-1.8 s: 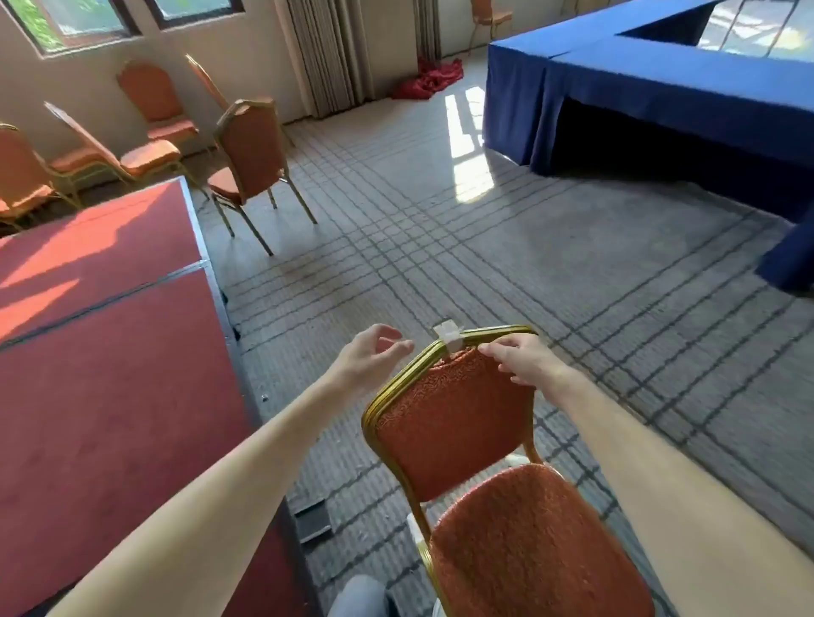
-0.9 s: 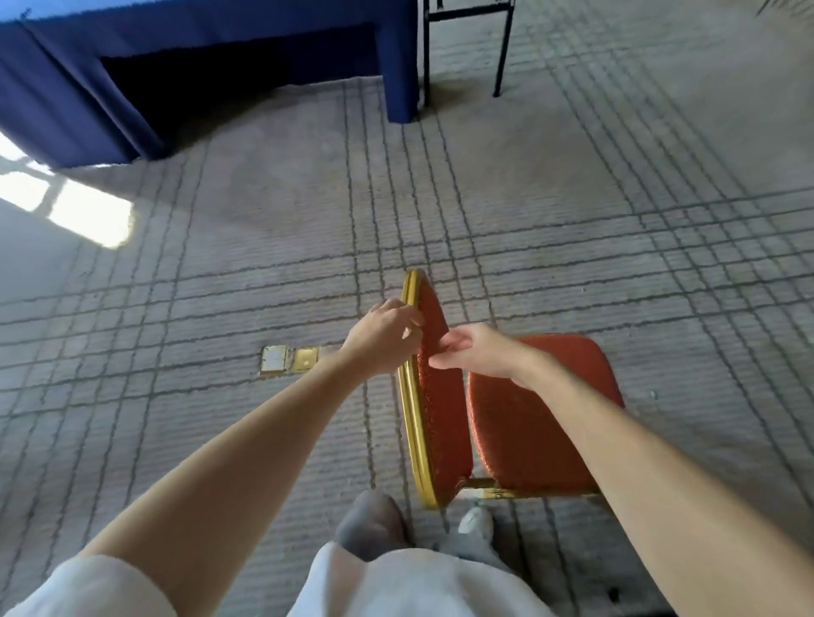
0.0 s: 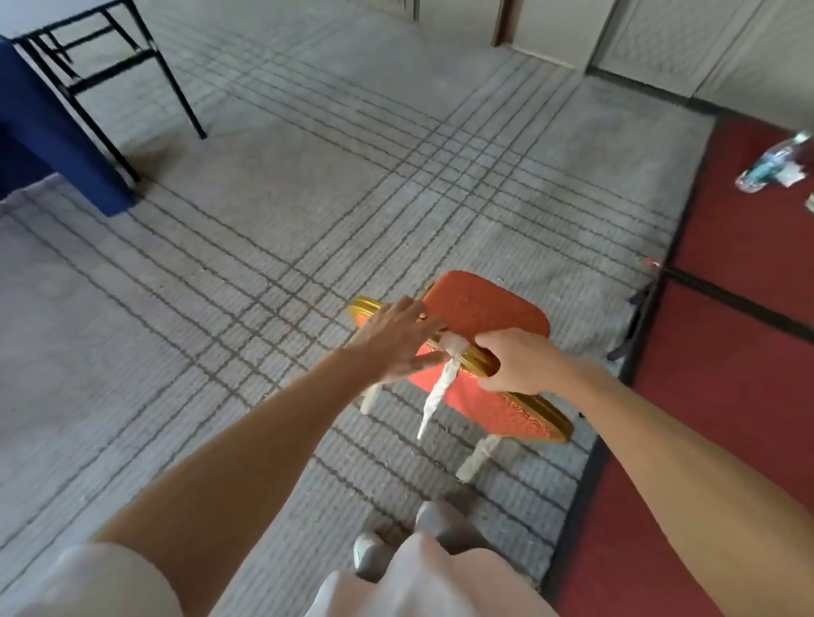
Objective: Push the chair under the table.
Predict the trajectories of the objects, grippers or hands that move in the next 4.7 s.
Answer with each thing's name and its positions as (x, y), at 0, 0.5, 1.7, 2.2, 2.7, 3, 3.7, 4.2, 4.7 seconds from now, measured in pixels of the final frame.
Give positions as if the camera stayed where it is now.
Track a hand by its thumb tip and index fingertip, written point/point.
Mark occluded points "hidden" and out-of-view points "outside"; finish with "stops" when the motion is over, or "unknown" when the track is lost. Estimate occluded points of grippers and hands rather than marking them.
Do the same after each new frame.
orange banquet chair with white ribbon: (464, 375) (487, 307) (521, 188) (467, 109) (444, 89) (426, 73) (367, 29) outside outside
left hand: (447, 356)/(445, 321) (536, 196)/(512, 194) (565, 0)/(543, 27) outside outside outside outside outside outside
right hand: (481, 380)/(492, 368) (540, 204)/(552, 194) (560, 21)/(562, 27) outside outside outside outside outside outside

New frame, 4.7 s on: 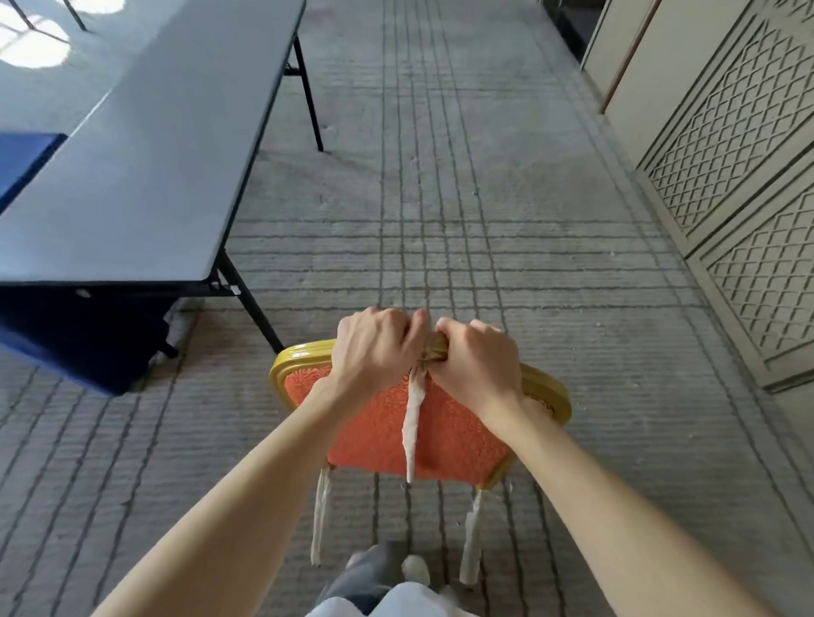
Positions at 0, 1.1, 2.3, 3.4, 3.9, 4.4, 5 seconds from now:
orange banquet chair with white ribbon: (417, 420) (426, 78) (429, 6) outside outside outside outside
left hand: (421, 308)/(391, 347) (435, 34)/(419, 55) outside outside outside outside outside
right hand: (430, 345)/(445, 349) (443, 52)/(444, 58) outside outside outside outside outside

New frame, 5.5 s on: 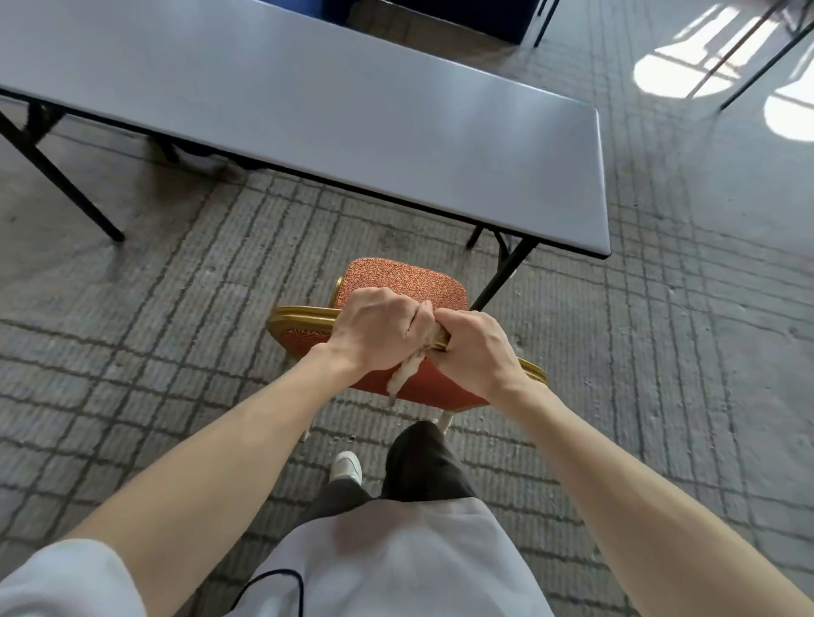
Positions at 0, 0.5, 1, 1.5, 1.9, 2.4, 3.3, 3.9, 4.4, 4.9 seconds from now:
orange banquet chair with white ribbon: (401, 343) (449, 253) (498, 187) (489, 181) (469, 191) (445, 175) (463, 164) (463, 164) hidden hidden
left hand: (426, 294)/(400, 334) (460, 248)/(444, 280) (493, 139)/(478, 169) (492, 143)/(477, 178) (486, 158)/(470, 192) (468, 165)/(451, 188) (372, 61)/(371, 78) outside outside outside
right hand: (432, 345)/(441, 342) (462, 291)/(472, 285) (491, 177)/(485, 174) (495, 178)/(493, 179) (487, 198)/(487, 196) (467, 199)/(468, 192) (370, 74)/(372, 79) outside outside outside

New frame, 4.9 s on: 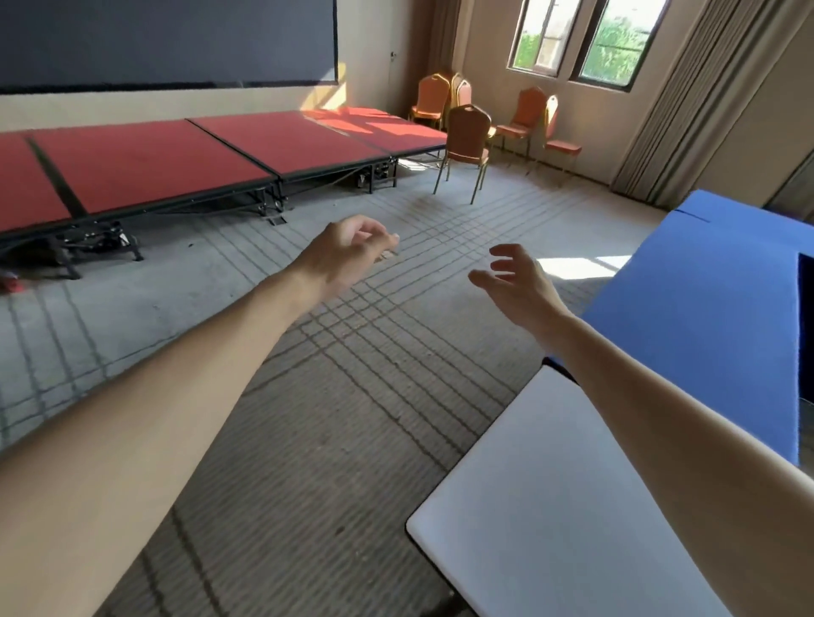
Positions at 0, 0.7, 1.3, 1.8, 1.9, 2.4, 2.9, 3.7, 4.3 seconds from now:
left hand: (397, 233)/(397, 237) (330, 89)/(333, 93) (353, 72)/(352, 74) (361, 61)/(360, 60) (366, 63)/(365, 62) (390, 62)/(390, 63) (413, 67)/(412, 70) (457, 83)/(456, 85) (471, 99)/(469, 105)
right hand: (469, 268)/(487, 248) (379, 125)/(395, 120) (383, 89)/(394, 87) (384, 76)/(394, 73) (387, 77)/(397, 74) (409, 74)/(418, 73) (430, 78)/(437, 77) (468, 93)/(473, 91) (472, 106)/(475, 105)

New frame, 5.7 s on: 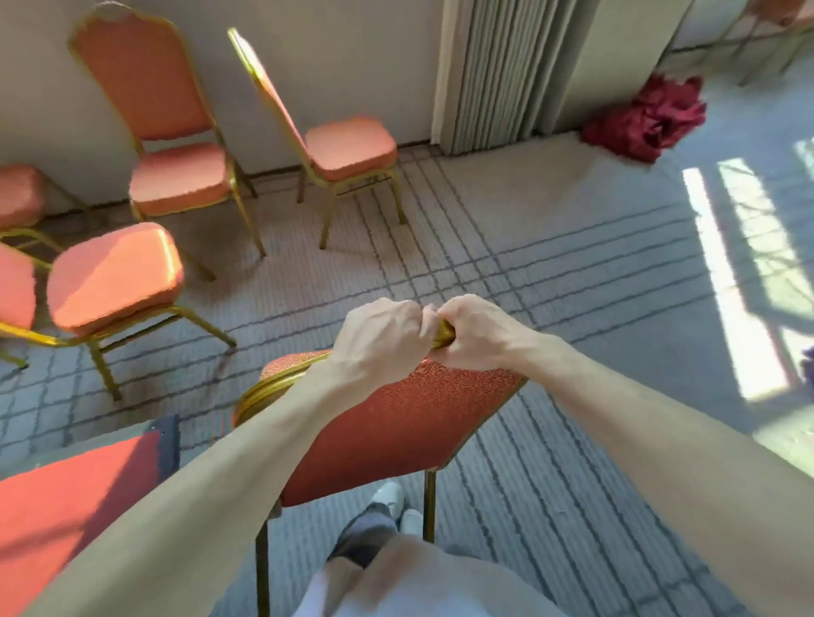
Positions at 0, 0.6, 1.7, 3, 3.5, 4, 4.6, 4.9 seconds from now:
orange banquet chair with gold legs: (375, 420) (590, 466) outside outside hidden hidden hidden hidden
left hand: (433, 296)/(408, 336) (711, 504)/(647, 478) outside unknown
right hand: (427, 348)/(451, 350) (644, 514)/(668, 524) outside unknown

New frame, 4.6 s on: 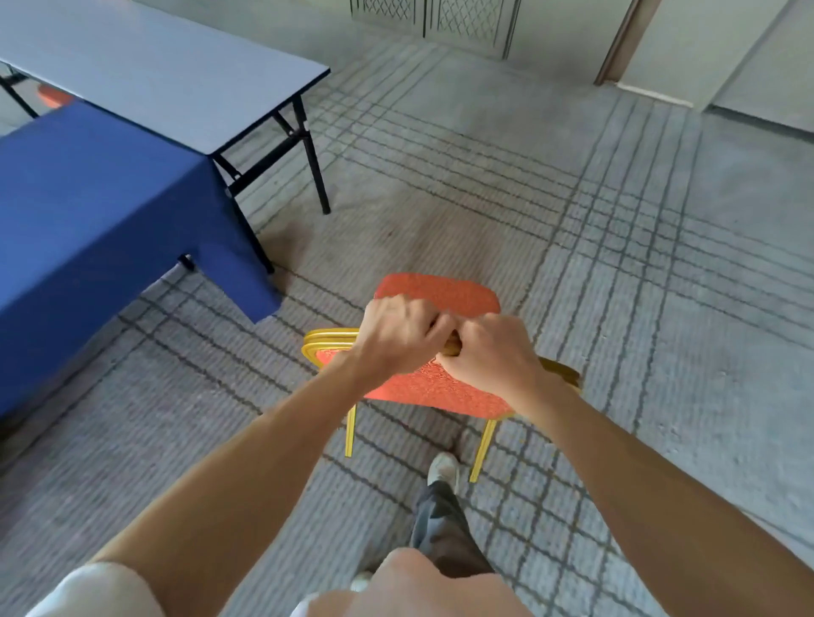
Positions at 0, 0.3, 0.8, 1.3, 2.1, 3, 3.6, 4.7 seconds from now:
orange banquet chair with gold legs: (432, 369) (465, 274) (473, 165) (471, 57) outside outside outside outside
left hand: (446, 310)/(420, 325) (472, 215)/(462, 236) (484, 78)/(470, 101) outside outside outside outside outside
right hand: (443, 347)/(458, 345) (473, 239)/(489, 243) (480, 103)/(490, 109) (478, 9)/(490, 18) outside outside outside outside

